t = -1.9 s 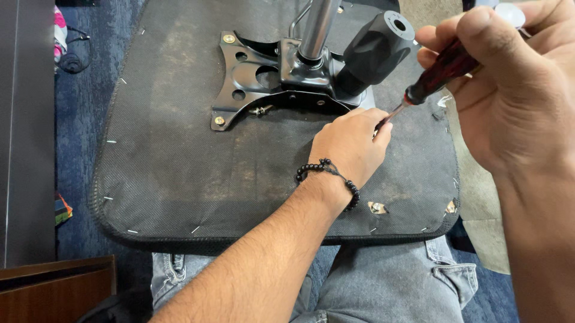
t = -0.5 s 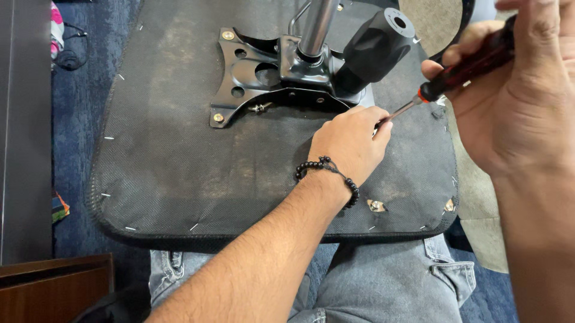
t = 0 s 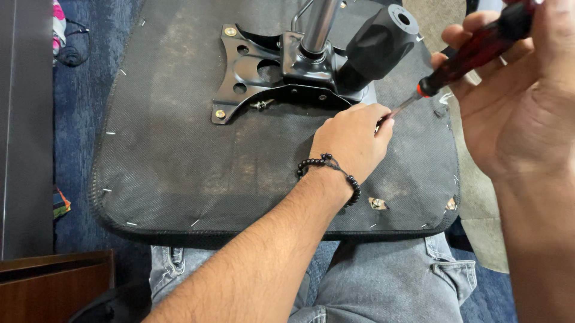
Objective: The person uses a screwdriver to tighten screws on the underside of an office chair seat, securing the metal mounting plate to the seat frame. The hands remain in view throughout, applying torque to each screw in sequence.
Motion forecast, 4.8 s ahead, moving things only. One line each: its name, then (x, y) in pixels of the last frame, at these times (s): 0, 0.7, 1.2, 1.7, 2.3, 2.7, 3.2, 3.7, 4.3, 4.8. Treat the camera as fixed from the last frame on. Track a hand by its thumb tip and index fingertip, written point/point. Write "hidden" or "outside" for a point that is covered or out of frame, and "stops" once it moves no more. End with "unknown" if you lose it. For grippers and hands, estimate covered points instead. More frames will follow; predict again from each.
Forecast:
red and black screwdriver: (459, 63) (460, 61) (469, 67) (458, 67) (464, 61) (460, 69) (459, 63) (462, 73) (449, 69) (469, 78)
right hand: (556, 38)/(501, 37) (545, 44)/(504, 39) (563, 29)/(511, 26) (527, 44)/(505, 34) (565, 33)/(511, 37) (537, 43)/(501, 52) (552, 34)/(505, 39) (518, 40)/(494, 51) (506, 39)/(490, 44) (539, 30)/(487, 72)

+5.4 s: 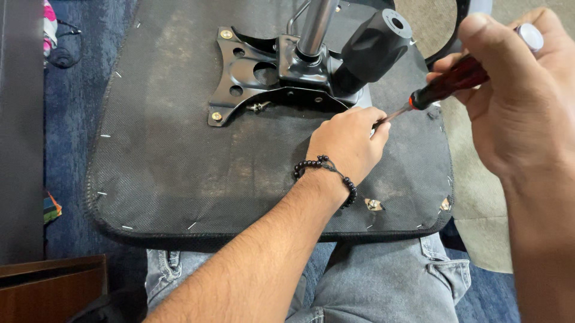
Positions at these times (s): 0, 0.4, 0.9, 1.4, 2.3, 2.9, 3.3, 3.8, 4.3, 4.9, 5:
red and black screwdriver: (452, 79) (456, 77) (446, 79) (449, 74) (460, 87) (449, 71) (448, 71) (453, 72) (434, 70) (447, 79) (437, 77)
right hand: (483, 35)/(496, 45) (543, 41)/(486, 66) (486, 35)/(491, 45) (542, 44)/(469, 58) (489, 34)/(467, 62) (537, 59)/(457, 63) (496, 37)/(487, 30) (511, 32)/(490, 48) (457, 57)/(483, 3) (467, 34)/(449, 48) (498, 39)/(452, 61)

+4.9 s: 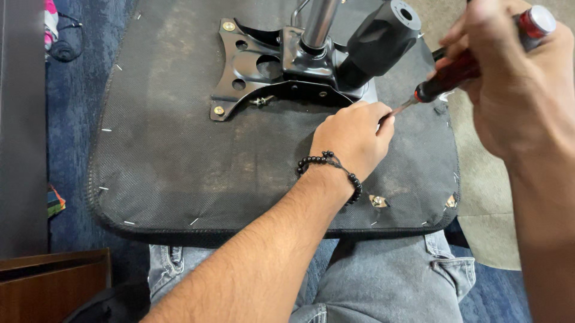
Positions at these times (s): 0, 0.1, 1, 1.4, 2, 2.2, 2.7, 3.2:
red and black screwdriver: (456, 73) (446, 70) (468, 83) (469, 80) (467, 81) (458, 69) (440, 58) (442, 59)
right hand: (479, 25)/(459, 41) (512, 31)/(462, 54) (552, 34)/(509, 80) (553, 55)/(495, 75) (570, 54)/(483, 83) (551, 35)/(478, 73) (547, 38)/(469, 65) (549, 38)/(470, 57)

